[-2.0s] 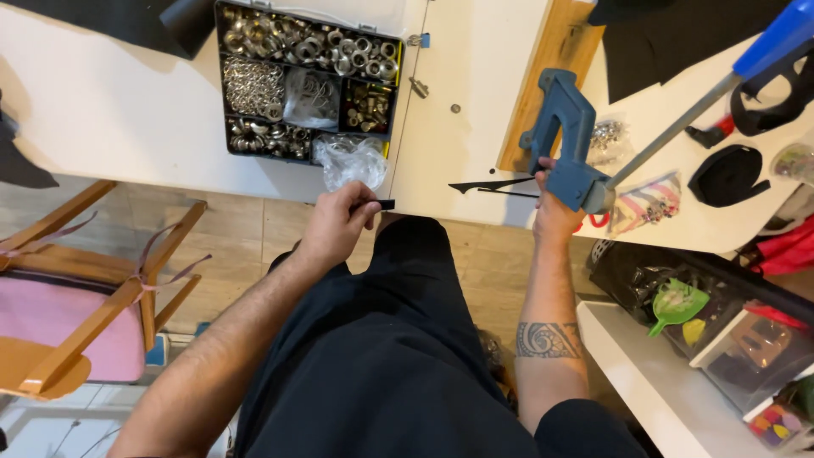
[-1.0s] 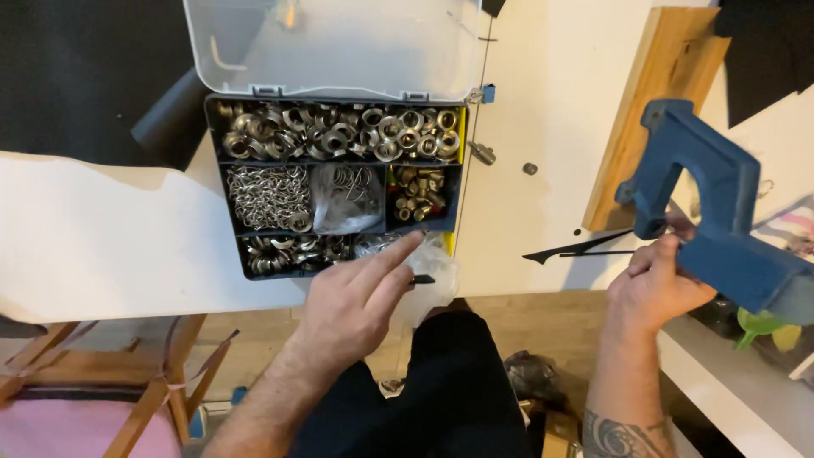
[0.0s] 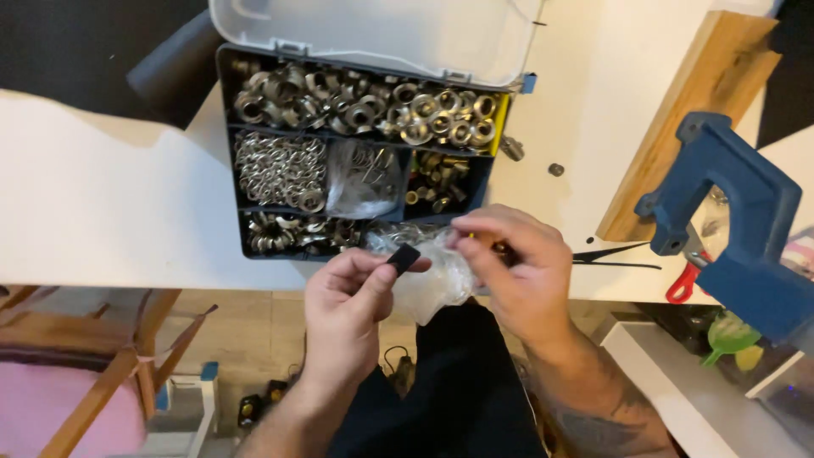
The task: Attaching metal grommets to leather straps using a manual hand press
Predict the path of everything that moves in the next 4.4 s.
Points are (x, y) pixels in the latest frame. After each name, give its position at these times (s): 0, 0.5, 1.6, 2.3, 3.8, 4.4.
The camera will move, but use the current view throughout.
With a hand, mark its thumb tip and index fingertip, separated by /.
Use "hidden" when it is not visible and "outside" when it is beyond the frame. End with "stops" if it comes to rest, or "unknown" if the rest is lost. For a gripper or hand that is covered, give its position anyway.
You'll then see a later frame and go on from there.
small black leather strap: (403, 258) (399, 268) (392, 269) (428, 279) hidden hidden
stubby metal press die: (501, 249) (456, 254) (533, 239) hidden hidden hidden
left hand: (392, 265)/(389, 274) (389, 281)/(385, 289) (383, 276)/(386, 274) (418, 276)/(414, 277) (446, 267)/(449, 260) (442, 241)/(443, 235)
right hand: (465, 231)/(457, 227) (478, 281)/(454, 232) (504, 238)/(500, 228) (721, 312)/(746, 325) (677, 255)/(696, 256) (680, 259)/(689, 248)

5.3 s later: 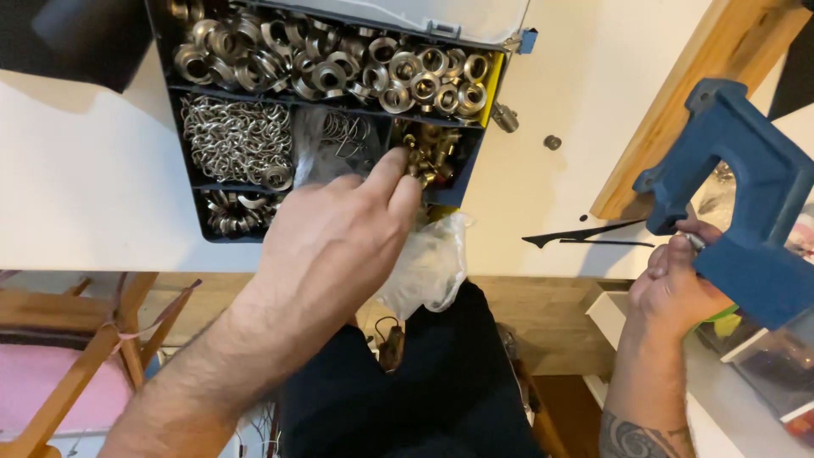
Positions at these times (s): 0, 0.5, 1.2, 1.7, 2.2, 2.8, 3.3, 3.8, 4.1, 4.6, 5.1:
small black leather strap: hidden hidden (362, 259) (363, 267) (403, 259) (377, 244) (375, 245) (374, 243) (368, 238) (372, 251) (374, 261)
silver threaded punch die: (694, 240) (695, 243) (696, 240) (697, 244) (698, 244) (693, 242) (696, 242) (702, 243) (658, 197) (567, 103) (576, 51)
left hand: (390, 205)/(395, 191) (363, 218)/(375, 214) (352, 257)/(342, 262) (356, 263)/(342, 266) (383, 261)/(378, 255) (369, 241)/(356, 241) (370, 240)/(353, 245) (368, 239)/(357, 239) (361, 237)/(352, 240) (358, 250)/(359, 254) (365, 255)/(362, 264)
right hand: (680, 236)/(693, 232) (676, 241)/(703, 235) (683, 241)/(692, 232) (687, 232)/(701, 234) (686, 234)/(692, 240) (683, 243)/(691, 235) (689, 244)/(695, 236) (688, 231)/(701, 241) (686, 246)/(697, 254) (555, 110)/(575, 96) (626, 185)/(592, 151)

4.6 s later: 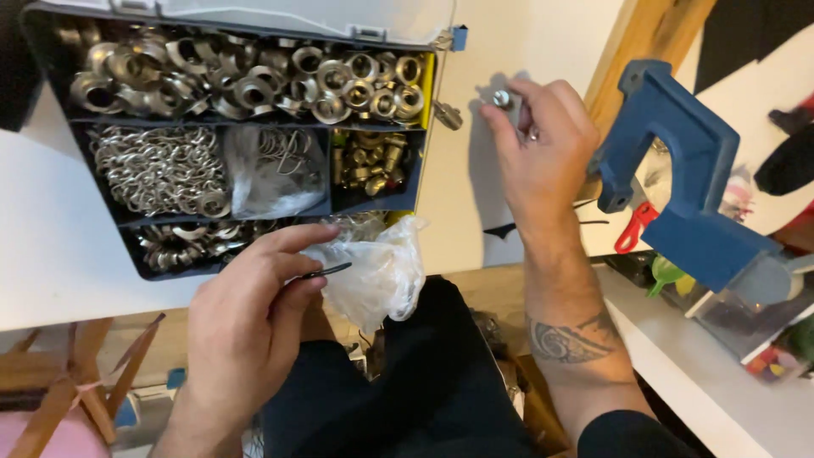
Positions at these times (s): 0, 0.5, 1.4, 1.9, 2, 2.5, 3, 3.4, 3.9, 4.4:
small black leather strap: (327, 271) (331, 281) (356, 283) (347, 287) (339, 292) (311, 305) (299, 323) (271, 385) (365, 407) (451, 391)
stubby metal press die: hidden (532, 173) (637, 210) (630, 201) (627, 204) (627, 204) (627, 204) (627, 204) (627, 204) hidden
silver threaded punch die: (504, 99) (505, 48) (505, 48) (505, 48) (505, 48) (505, 48) (505, 48) (505, 48) hidden hidden
brass setting die: hidden hidden hidden hidden hidden hidden hidden (388, 178) (554, 241) hidden
left hand: (311, 272)/(313, 276) (320, 275)/(319, 285) (342, 279)/(342, 285) (332, 286)/(329, 291) (325, 289)/(322, 294) (299, 303)/(296, 309) (282, 322)/(284, 325) (261, 386)/(260, 390) (363, 404)/(357, 407) (450, 389)/(446, 389)
right hand: (493, 107)/(510, 92) (568, 173)/(532, 144) (624, 211)/(670, 211) (616, 207)/(652, 205) (615, 224)/(642, 219) (465, 159)/(476, 150) (355, 182)/(375, 177) (385, 185)/(385, 166) (558, 248)/(562, 232) (627, 216)/(635, 229)

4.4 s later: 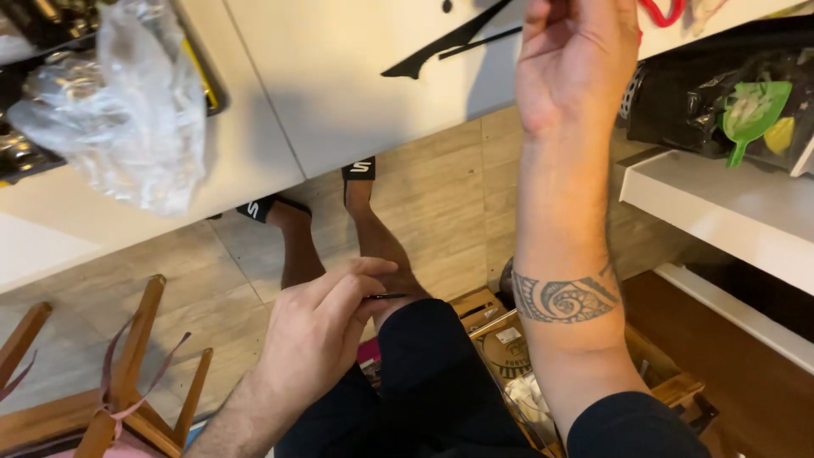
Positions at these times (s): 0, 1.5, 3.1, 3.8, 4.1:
small black leather strap: (387, 296) (395, 59) stops
left hand: (383, 294)/(379, 295) (395, 48)/(391, 62) stops

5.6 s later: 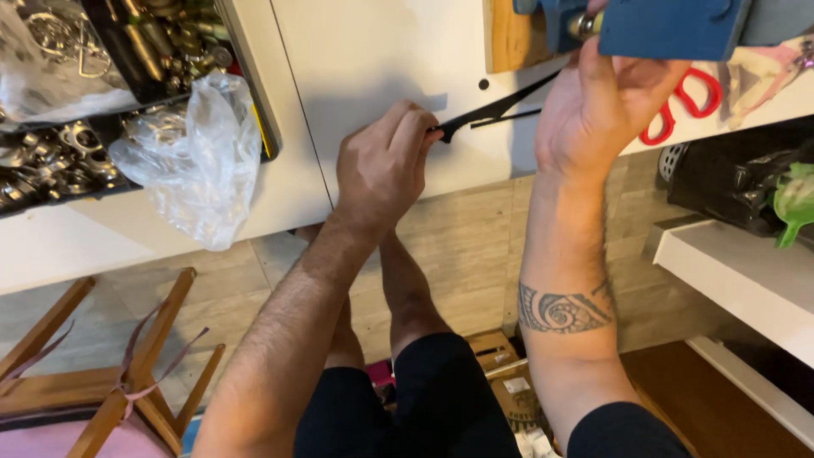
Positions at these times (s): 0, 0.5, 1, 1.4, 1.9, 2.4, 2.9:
right hand: (590, 47)/(668, 12) (588, 49)/(675, 14) (610, 49)/(667, 17) (601, 55)/(653, 21) (603, 53)/(658, 5) (607, 52)/(675, 0) (590, 50)/(661, 15)

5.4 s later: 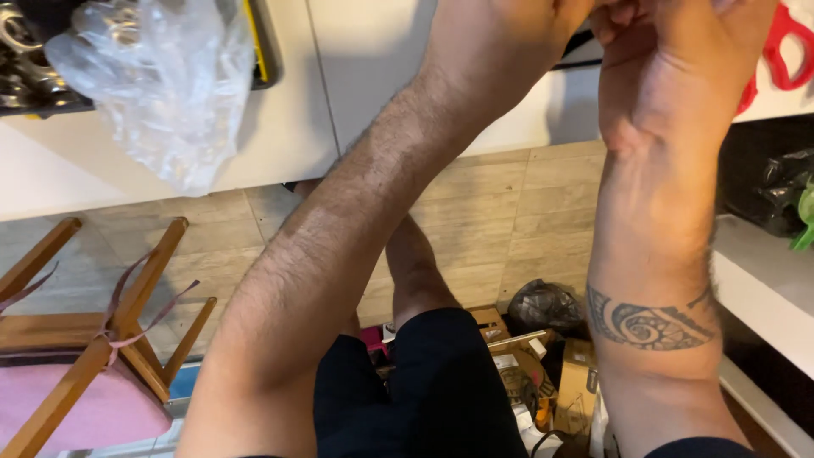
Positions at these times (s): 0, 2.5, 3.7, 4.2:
left hand: (448, 36)/(428, 41) outside outside (640, 1)/outside

